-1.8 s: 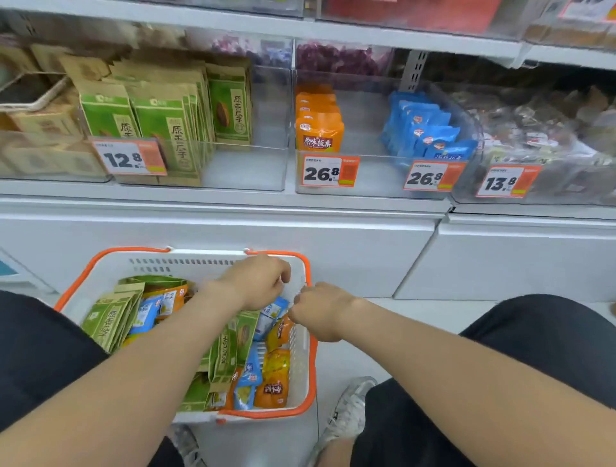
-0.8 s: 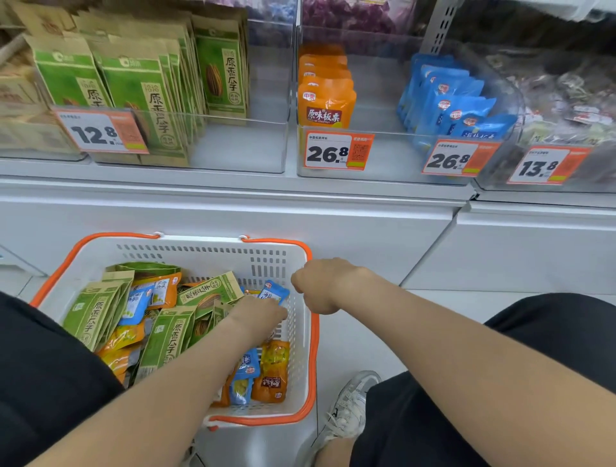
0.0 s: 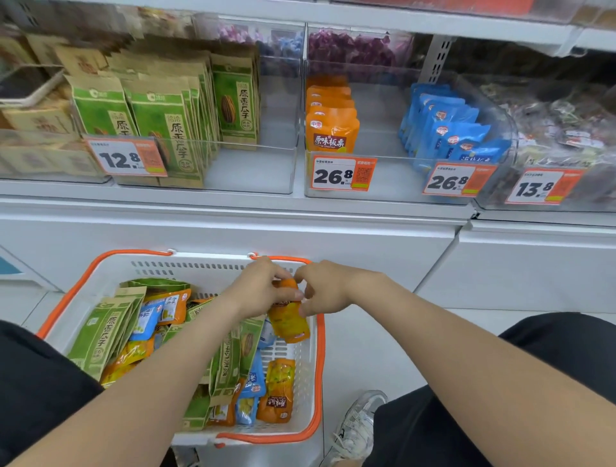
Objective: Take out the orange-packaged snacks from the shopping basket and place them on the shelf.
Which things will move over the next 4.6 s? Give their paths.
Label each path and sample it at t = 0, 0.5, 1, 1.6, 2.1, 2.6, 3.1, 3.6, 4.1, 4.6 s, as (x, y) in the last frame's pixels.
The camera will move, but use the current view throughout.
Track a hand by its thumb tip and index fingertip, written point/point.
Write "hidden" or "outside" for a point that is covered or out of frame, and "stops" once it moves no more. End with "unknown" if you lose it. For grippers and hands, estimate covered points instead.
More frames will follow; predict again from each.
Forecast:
orange snack pouch: (288, 312) (316, 229) (358, 103) (338, 147) stops
orange snack pouch: (277, 391) (277, 391) (277, 391) (277, 391) (277, 391) (277, 391) (277, 391) (280, 393) (282, 383) (293, 284)
left hand: (302, 293)/(294, 296) (294, 198)/(288, 196) (316, 196)/(315, 147) (307, 203)/(298, 146) (310, 212)/(298, 149) (296, 223)/(300, 187) (287, 352)/(290, 354) (266, 381)/(292, 350) (281, 377)/(285, 354) (273, 253)/(270, 273)
right hand: (299, 311)/(298, 288) (316, 227)/(313, 221) (368, 105)/(374, 74) (365, 141)/(365, 146) (356, 143)/(354, 163) (343, 157)/(359, 140) (325, 336)/(325, 329) (322, 344)/(331, 318) (320, 346)/(318, 313) (314, 281)/(317, 273)

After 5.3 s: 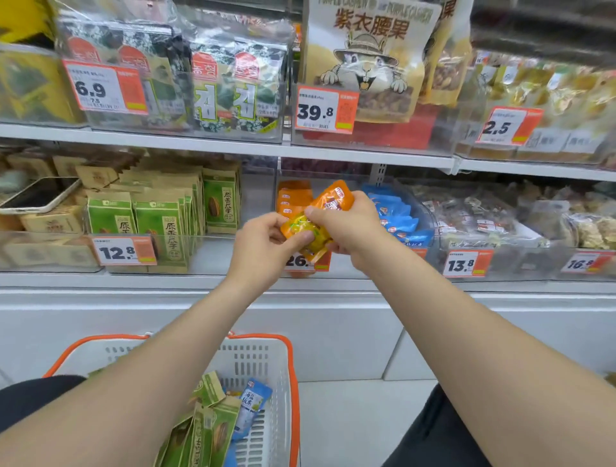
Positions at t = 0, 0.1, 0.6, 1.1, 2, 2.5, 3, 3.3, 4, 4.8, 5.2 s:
orange snack pouch: (318, 218) (325, 203) (332, 205) (324, 196) stops
green sunflower seed packet: hidden hidden hidden hidden hidden hidden outside outside (205, 452) (218, 302) (205, 219)
left hand: (311, 231)/(301, 234) (308, 212)/(299, 211) (313, 221)/(291, 217) (300, 228)/(291, 212) (302, 228)/(292, 208) (268, 232)/(259, 231) (184, 389)/(192, 388) (174, 437)/(211, 416) (213, 421)/(213, 411) (234, 298)/(230, 296) (216, 211)/(219, 216)
right hand: (299, 206)/(330, 200) (311, 190)/(340, 186) (338, 195)/(348, 189) (330, 199)/(339, 194) (322, 209)/(326, 212) (299, 196)/(287, 193) (238, 377)/(233, 378) (250, 401)/(246, 403) (256, 377)/(250, 379) (216, 274)/(225, 273) (223, 188)/(226, 199)

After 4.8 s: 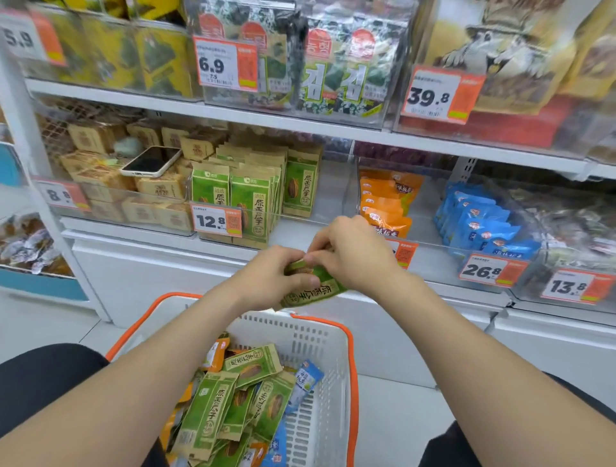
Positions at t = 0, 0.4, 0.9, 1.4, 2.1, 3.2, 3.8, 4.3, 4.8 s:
green sunflower seed packet: (313, 283) (309, 200) (310, 181) (299, 180) stops
green sunflower seed packet: (205, 415) (205, 415) (205, 415) (205, 415) (205, 415) (205, 415) (211, 420) (236, 318) (286, 227)
left hand: (317, 280)/(313, 278) (313, 193)/(313, 198) (289, 170)/(287, 164) (278, 205)/(271, 169) (280, 199)/(270, 162) (212, 305)/(210, 304) (210, 304)/(223, 292) (224, 327)/(227, 302) (278, 215)/(276, 235)
right hand: (304, 255)/(311, 255) (322, 170)/(323, 182) (324, 151)/(320, 173) (313, 165)/(317, 168) (298, 191)/(306, 193) (241, 380)/(236, 381) (233, 414)/(235, 386) (231, 292)/(250, 309) (297, 197)/(305, 193)

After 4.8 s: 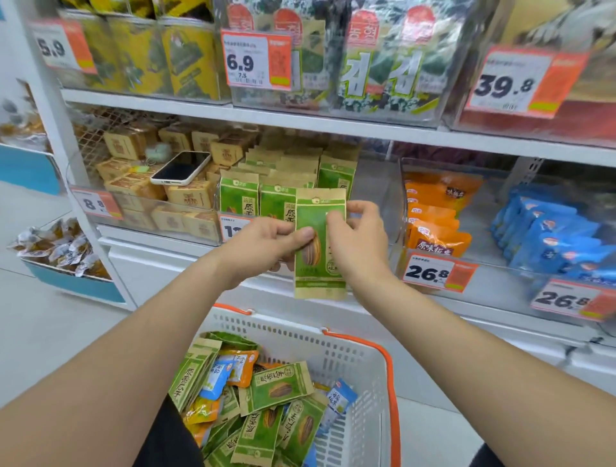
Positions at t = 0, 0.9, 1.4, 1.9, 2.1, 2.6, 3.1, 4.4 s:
green sunflower seed packet: (321, 244) (331, 197) (332, 196) (330, 195) (330, 195) (330, 195) (330, 195) hidden
green sunflower seed packet: (276, 387) (276, 387) (276, 387) (276, 387) (276, 387) (276, 387) (254, 380) (316, 210)
left hand: (311, 231)/(309, 253) (304, 219)/(295, 179) (300, 219)/(287, 185) (253, 283)/(244, 287) (241, 321)/(235, 319) (261, 306)/(259, 307) (252, 296)/(257, 300) (298, 171)/(295, 195)
right hand: (333, 210)/(342, 205) (345, 194)/(351, 188) (346, 200)/(352, 199) (266, 251)/(280, 259) (276, 321)/(280, 320) (275, 388)/(266, 357) (271, 399)/(271, 361) (329, 179)/(321, 190)

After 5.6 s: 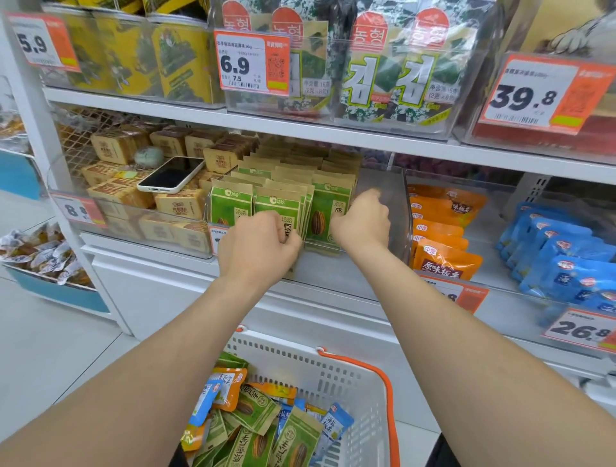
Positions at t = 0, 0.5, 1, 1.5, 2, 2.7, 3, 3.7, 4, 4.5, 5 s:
orange snack pouch: (228, 388) (228, 388) (228, 388) (220, 386) (215, 375) (252, 335) (314, 272) (494, 223) (492, 216) (465, 226) (463, 222)
left hand: (291, 228)/(278, 245) (240, 359)/(236, 354) (225, 328)/(232, 330) (229, 321)/(237, 323) (223, 319)/(232, 325) (230, 326)/(234, 309) (313, 279)/(307, 260) (452, 269)/(460, 240) (457, 258)/(447, 251) (447, 251)/(457, 234) (451, 254)/(456, 233)
right hand: (341, 214)/(360, 204) (273, 345)/(283, 346) (254, 404)/(235, 392) (234, 399)/(232, 394) (230, 383)/(225, 387) (262, 309)/(252, 301) (309, 235)/(306, 220) (505, 207)/(530, 203) (504, 210)/(532, 195) (467, 241)/(496, 208) (470, 230)/(477, 225)

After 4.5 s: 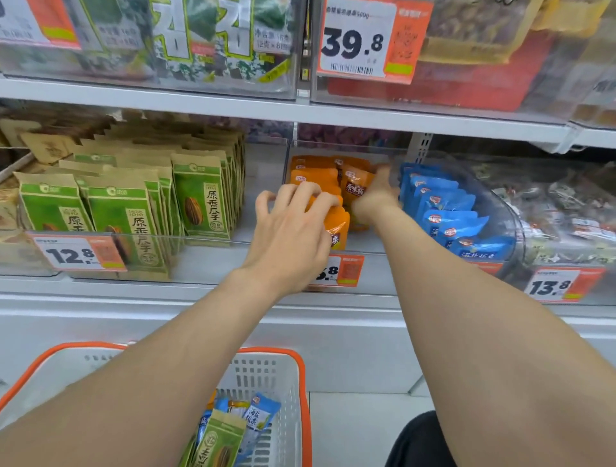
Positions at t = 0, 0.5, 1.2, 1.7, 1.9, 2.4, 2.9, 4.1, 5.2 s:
orange snack pouch: (356, 194) (355, 189) (351, 181) stops
blue snack pouch: (257, 420) (257, 420) (257, 420) (257, 420) (257, 420) (257, 420) (253, 430) (284, 277) (371, 200)
left hand: (320, 223)/(331, 202) (325, 225)/(330, 202) (332, 234)/(321, 189) (236, 300)/(225, 302) (189, 376)/(182, 365) (195, 367)/(186, 355) (203, 356)/(204, 346) (277, 294)/(268, 289) (350, 234)/(331, 213)
right hand: (357, 208)/(381, 171) (359, 196)/(367, 191) (355, 175)/(347, 189) (246, 279)/(269, 293) (227, 363)/(240, 366) (255, 417)/(247, 409) (260, 412)/(259, 411) (281, 276)/(267, 247) (394, 200)/(389, 172)

